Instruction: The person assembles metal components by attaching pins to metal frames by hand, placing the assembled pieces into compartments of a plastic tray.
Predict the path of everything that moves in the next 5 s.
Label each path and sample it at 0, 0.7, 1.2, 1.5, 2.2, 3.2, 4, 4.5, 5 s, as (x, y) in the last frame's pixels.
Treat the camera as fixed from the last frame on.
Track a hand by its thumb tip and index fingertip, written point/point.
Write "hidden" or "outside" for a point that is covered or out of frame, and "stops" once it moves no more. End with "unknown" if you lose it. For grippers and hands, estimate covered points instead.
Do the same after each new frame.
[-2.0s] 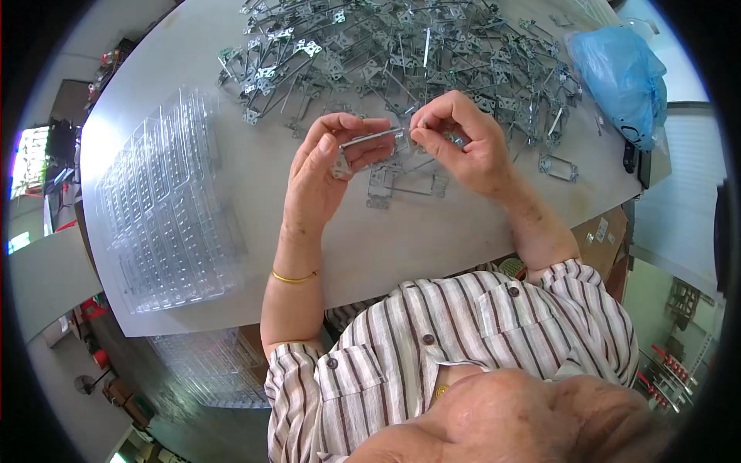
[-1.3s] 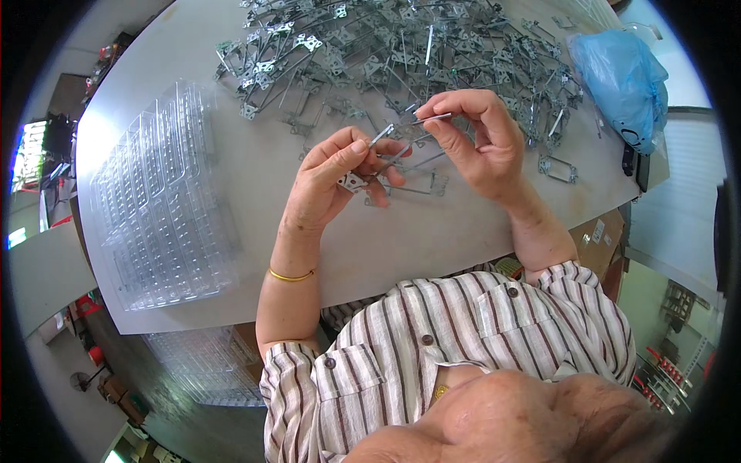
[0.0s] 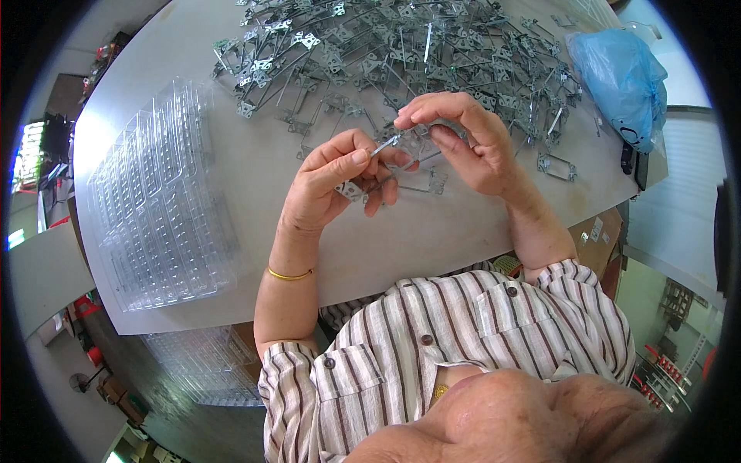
thin metal pin: (411, 127) (421, 112) (439, 113) (429, 125) (401, 124) (439, 122) (418, 127) (418, 124) (410, 125)
left hand: (360, 147)/(363, 167) (346, 137)/(359, 158) (349, 137)/(365, 152) (355, 141)/(366, 154) (360, 148)/(365, 168) (347, 141)/(362, 150) (359, 150)/(368, 165) (354, 146)/(361, 164) (349, 151)/(358, 168)
right hand: (427, 132)/(421, 116) (427, 114)/(426, 103) (438, 118)/(448, 105) (432, 129)/(440, 117) (423, 141)/(418, 128) (436, 125)/(446, 111) (419, 131)/(427, 124) (423, 136)/(423, 119) (416, 128)/(415, 113)

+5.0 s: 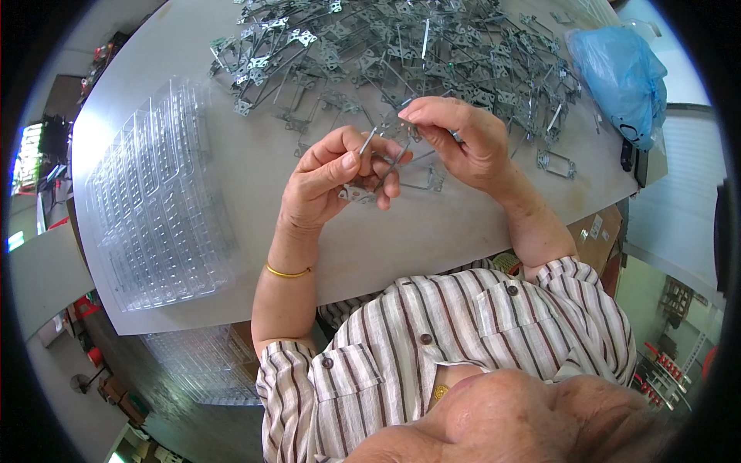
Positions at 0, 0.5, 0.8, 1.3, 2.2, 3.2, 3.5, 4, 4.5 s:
rectangular metal frame: (376, 159) (373, 150) (387, 148) (384, 129) (334, 182) (288, 189) (110, 213) (97, 217) (107, 218)
thin metal pin: (410, 123) (433, 100) (424, 113) (405, 112) (367, 213) (360, 243) (364, 241) (372, 244) (378, 249)
left hand: (347, 149)/(356, 167) (347, 139)/(354, 156) (382, 159)/(377, 157) (391, 151)/(379, 131) (321, 177)/(309, 187) (279, 220)/(271, 222) (114, 244)/(115, 251) (96, 231)/(95, 237) (100, 233)/(100, 236)
right hand: (415, 126)/(415, 110) (428, 112)/(427, 99) (425, 123)/(420, 113) (415, 119)/(417, 105) (372, 199)/(363, 203) (379, 234)/(371, 234) (375, 233)/(369, 233) (384, 243)/(374, 238) (391, 249)/(378, 245)

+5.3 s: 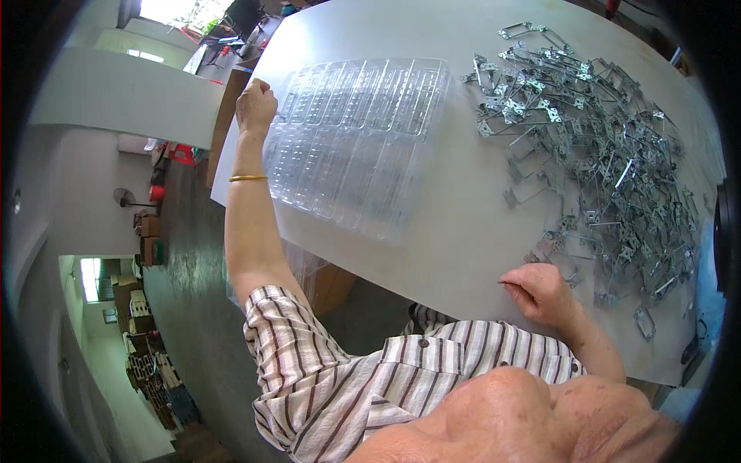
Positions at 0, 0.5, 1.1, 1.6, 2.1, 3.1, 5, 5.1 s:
thin metal pin: (501, 282) (503, 285) (505, 289) (505, 288) (503, 287) (513, 269) hidden hidden
left hand: (266, 91)/(266, 86) (273, 102)/(269, 107) (272, 99)/(268, 106) (272, 104)/(271, 105) (271, 114)/(277, 100) (387, 11)/(367, 32) (478, 212)/(472, 240) (532, 71)/(532, 165)
right hand: (510, 288)/(508, 280) (510, 291)/(508, 283) (509, 295)/(509, 287) (510, 293)/(510, 287) (510, 292)/(509, 285) (511, 278)/(517, 269) (616, 209)/(624, 201) (619, 211)/(628, 205)

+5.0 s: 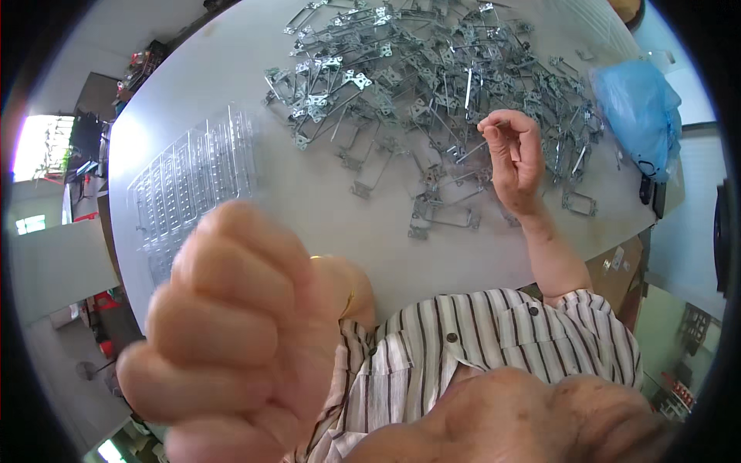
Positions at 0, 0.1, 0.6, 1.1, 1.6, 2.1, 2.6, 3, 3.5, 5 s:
thin metal pin: hidden hidden hidden hidden hidden (478, 146) (482, 156) (471, 163) (460, 174) (438, 166)
rectangular metal frame: (373, 168) (373, 168) (373, 168) (373, 168) (380, 164) (421, 194) (432, 200) (431, 203) (432, 206) (429, 181)
left hand: outside/(255, 408) (116, 296)/(253, 303) (386, 120)/(360, 108) (372, 175)/(352, 157) (377, 167)/(357, 147) (399, 172)/(440, 185) (435, 182)/(433, 180) (416, 171)/(429, 187) (422, 177)/(435, 192) (435, 187)/(425, 188)
right hand: (484, 132)/(489, 120) (489, 134)/(496, 122) (494, 142)/(505, 136) (473, 152)/(483, 146) (471, 155)/(481, 147) (477, 153)/(484, 144) (482, 161)/(489, 146) (473, 168)/(484, 155) (461, 180)/(472, 173) (448, 174)/(445, 164)

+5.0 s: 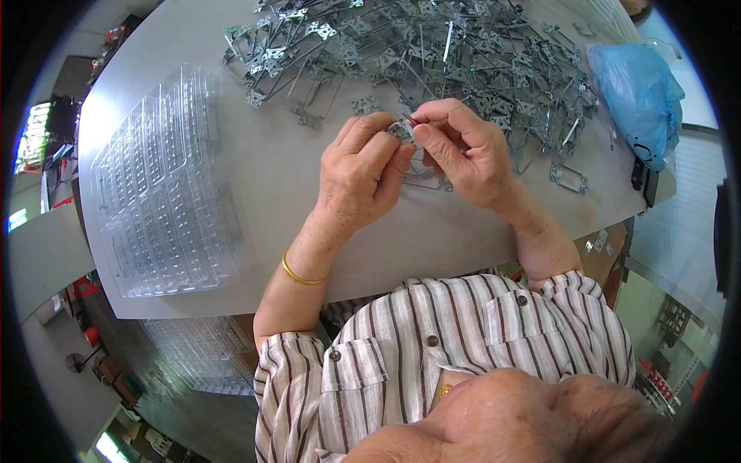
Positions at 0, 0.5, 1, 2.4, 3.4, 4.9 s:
thin metal pin: (411, 120) (437, 103) (414, 118) (430, 108) (418, 114) (427, 151)
rectangular metal frame: (399, 137) (376, 139) (382, 139) (386, 138) (372, 130) (396, 149)
left hand: (408, 144)/(395, 145) (369, 117)/(383, 143) (370, 123)/(387, 142) (385, 131)/(395, 147) (341, 117)/(372, 135) (368, 126)/(391, 146)
right hand: (423, 129)/(419, 118) (441, 113)/(444, 112) (425, 129)/(431, 127) (442, 108)/(438, 115) (430, 124)/(422, 131) (434, 159)/(442, 150)

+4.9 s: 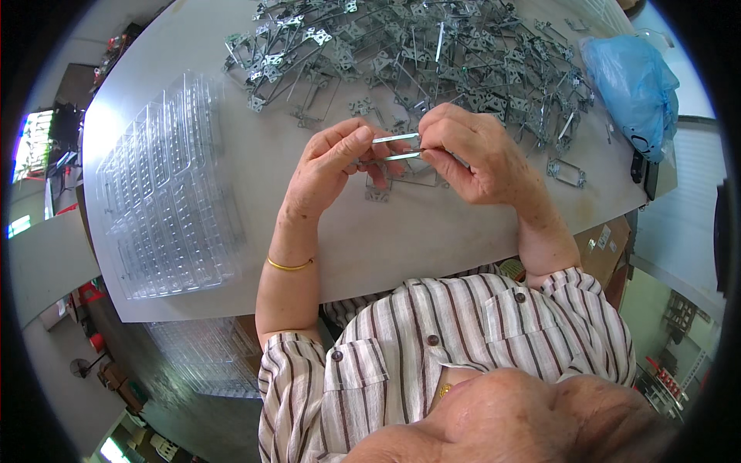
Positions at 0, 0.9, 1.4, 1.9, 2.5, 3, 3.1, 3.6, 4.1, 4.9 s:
thin metal pin: (421, 149) (419, 110) (415, 113) (416, 112) (420, 111) (417, 113) (415, 113) (415, 115) (411, 122) (411, 111)
rectangular metal frame: (391, 148) (381, 143) (384, 146) (373, 152) (371, 153) (375, 153) (378, 151) (387, 141) (399, 144) (369, 144)
left hand: (364, 127)/(387, 146) (363, 124)/(374, 153) (370, 131)/(385, 154) (359, 119)/(374, 150) (355, 116)/(377, 147) (361, 119)/(378, 151) (368, 123)/(381, 153) (382, 135)/(381, 138) (401, 158)/(404, 137) (356, 125)/(393, 126)
right hand: (429, 157)/(435, 148) (435, 121)/(439, 119) (432, 126)/(436, 124) (433, 126)/(435, 123) (435, 122)/(437, 126) (433, 124)/(436, 128) (431, 125)/(434, 129) (431, 127)/(430, 117) (423, 131)/(413, 128) (429, 128)/(427, 128)

